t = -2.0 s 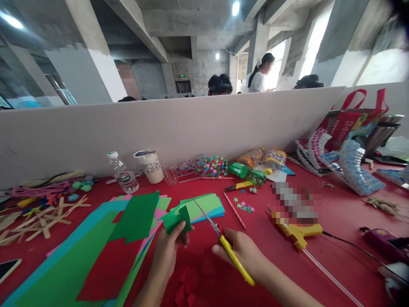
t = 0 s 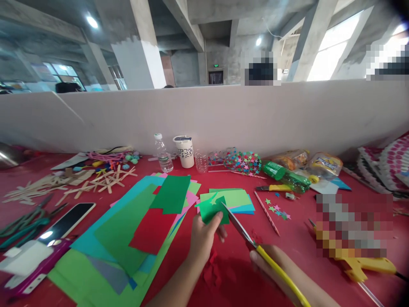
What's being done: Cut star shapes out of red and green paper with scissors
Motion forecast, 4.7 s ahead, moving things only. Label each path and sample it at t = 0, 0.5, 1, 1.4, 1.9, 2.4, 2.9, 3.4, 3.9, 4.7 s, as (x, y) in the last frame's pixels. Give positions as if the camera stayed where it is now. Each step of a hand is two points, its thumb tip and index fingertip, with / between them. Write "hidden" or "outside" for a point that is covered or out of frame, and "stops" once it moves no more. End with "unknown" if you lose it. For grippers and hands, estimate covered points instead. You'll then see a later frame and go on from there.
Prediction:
small green paper piece with star: (213, 211) (213, 211) (214, 211) (214, 211) (214, 211) (214, 211) (215, 211) (220, 212) (222, 217) (222, 220)
left hand: (222, 212)/(222, 218) (223, 212)/(222, 215) (222, 213)/(220, 214) (222, 212)/(219, 215) (222, 213)/(219, 216) (221, 212)/(220, 215) (214, 206)/(214, 206) (215, 207)/(215, 206) (221, 210)/(219, 207) (221, 210)/(222, 214)

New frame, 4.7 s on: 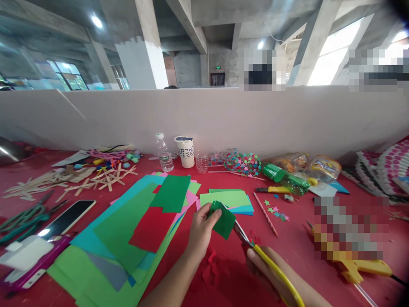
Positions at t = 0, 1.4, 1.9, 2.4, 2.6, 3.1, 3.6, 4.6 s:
yellow-handled scissors: (256, 247) (255, 247) (255, 246) (255, 246) (263, 239) (255, 244) stops
small green paper piece with star: (222, 219) (222, 219) (222, 220) (220, 220) (230, 204) (218, 203) (216, 205) (213, 208)
left hand: (221, 210)/(221, 213) (221, 210)/(222, 212) (221, 210)/(222, 212) (218, 209)/(219, 207) (221, 211)/(227, 216) (217, 205)/(216, 206) (222, 210)/(221, 212) (218, 213)/(219, 212)
right hand: (247, 247)/(255, 271) (247, 247)/(259, 270) (247, 246)/(259, 269) (245, 245)/(260, 268) (251, 235)/(257, 260) (243, 244)/(260, 259) (245, 246)/(253, 267) (244, 245)/(252, 268)

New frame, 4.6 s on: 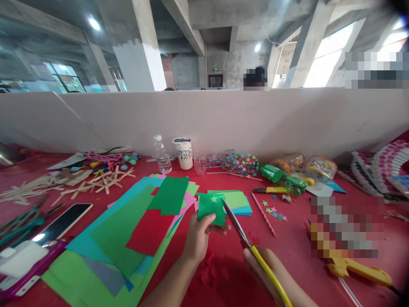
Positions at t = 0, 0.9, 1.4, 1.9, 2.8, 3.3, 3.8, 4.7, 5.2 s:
small green paper piece with star: (212, 210) (208, 209) (206, 209) (207, 208) (207, 208) (207, 207) (207, 205) (210, 201) (209, 200)
left hand: (216, 214)/(217, 213) (217, 211)/(220, 219) (217, 211)/(220, 218) (218, 212)/(222, 219) (219, 210)/(221, 216) (218, 210)/(221, 218) (217, 210)/(219, 215) (214, 210)/(210, 224) (215, 210)/(211, 222)

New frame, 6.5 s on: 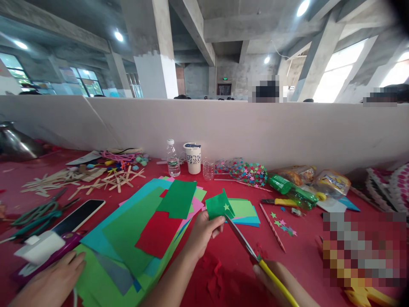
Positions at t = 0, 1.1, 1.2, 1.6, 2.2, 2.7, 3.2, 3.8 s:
small green paper piece with star: (219, 206) (218, 208) (217, 210) (220, 213) (222, 218) (221, 217) (221, 218) (219, 207)
left hand: (224, 218)/(222, 229) (222, 214)/(220, 222) (223, 216)/(222, 219) (227, 217)/(223, 223) (229, 219)/(229, 225) (229, 220)/(228, 227) (229, 219)/(229, 226) (228, 217)/(224, 225)
right hand: (247, 265)/(266, 284) (253, 260)/(263, 287) (254, 259)/(262, 287) (257, 260)/(262, 287) (250, 262)/(251, 289) (249, 261)/(255, 291) (249, 263)/(258, 288) (244, 261)/(262, 281)

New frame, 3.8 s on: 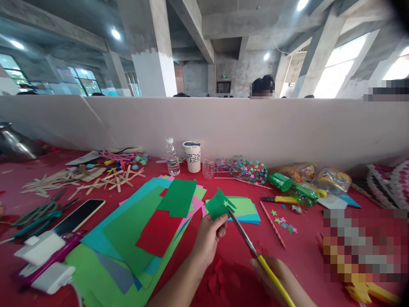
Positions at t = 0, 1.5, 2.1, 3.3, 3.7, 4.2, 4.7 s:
small green paper piece with star: (219, 206) (220, 205) (220, 206) (223, 204) (225, 203) stops
right hand: (245, 259)/(262, 278) (255, 256)/(266, 284) (256, 256)/(267, 284) (249, 259)/(262, 284) (252, 260)/(262, 284) stops

